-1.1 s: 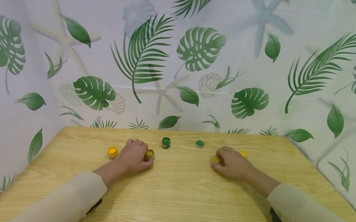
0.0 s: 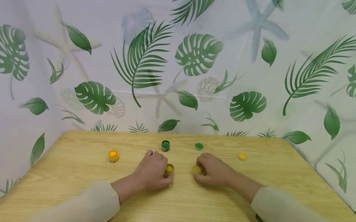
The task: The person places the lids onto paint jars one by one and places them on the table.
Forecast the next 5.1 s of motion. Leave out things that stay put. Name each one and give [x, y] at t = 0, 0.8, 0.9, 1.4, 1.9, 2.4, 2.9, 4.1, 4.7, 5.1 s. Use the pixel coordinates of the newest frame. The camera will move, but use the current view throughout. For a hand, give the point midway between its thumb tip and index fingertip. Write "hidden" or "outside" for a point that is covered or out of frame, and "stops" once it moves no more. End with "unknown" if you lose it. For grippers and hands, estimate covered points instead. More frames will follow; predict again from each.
ochre paint jar: [170, 170] [179, 174] [180, 173] [180, 173] [181, 175] [183, 177] [183, 177] [181, 173] stops
ochre jar lid: [196, 170] [189, 167] [189, 166] [183, 168] [183, 171] [184, 173] [184, 174] [182, 169] stops
left hand: [173, 168] [183, 171] [183, 171] [183, 172] [183, 173] [185, 177] [185, 177] [185, 172] stops
right hand: [201, 166] [194, 164] [193, 163] [187, 165] [187, 167] [188, 171] [187, 173] [189, 167] stops

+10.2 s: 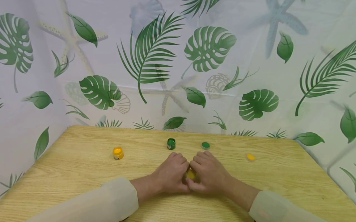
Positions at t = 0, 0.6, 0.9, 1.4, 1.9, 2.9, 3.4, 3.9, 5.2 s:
ochre paint jar: [190, 176] [190, 175] [190, 175] [189, 176] [181, 170] [148, 158] [141, 150] [135, 149] [135, 149]
ochre jar lid: [191, 174] [190, 172] [190, 173] [190, 173] [181, 168] [149, 155] [141, 148] [135, 145] [135, 145]
left hand: [193, 174] [193, 173] [192, 174] [194, 172] [186, 166] [157, 155] [150, 148] [142, 145] [131, 156]
right hand: [196, 171] [193, 168] [195, 170] [192, 170] [198, 169] [218, 167] [232, 165] [245, 156] [246, 156]

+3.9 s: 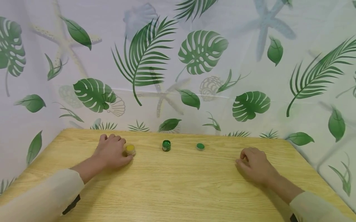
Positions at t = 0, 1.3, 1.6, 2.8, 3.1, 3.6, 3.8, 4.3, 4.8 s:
bright yellow paint jar: hidden [116, 159] [126, 162] [172, 174] [178, 174] stops
bright yellow jar lid: hidden [241, 158] [232, 160] [195, 167] [192, 167] [187, 167] [184, 168] [181, 168] [180, 170]
left hand: [137, 147] [126, 158] [135, 161] [176, 172] [181, 171] stops
right hand: [239, 156] [240, 156] [231, 158] [199, 165] [197, 164] [193, 164] [190, 164] [187, 165] [186, 167]

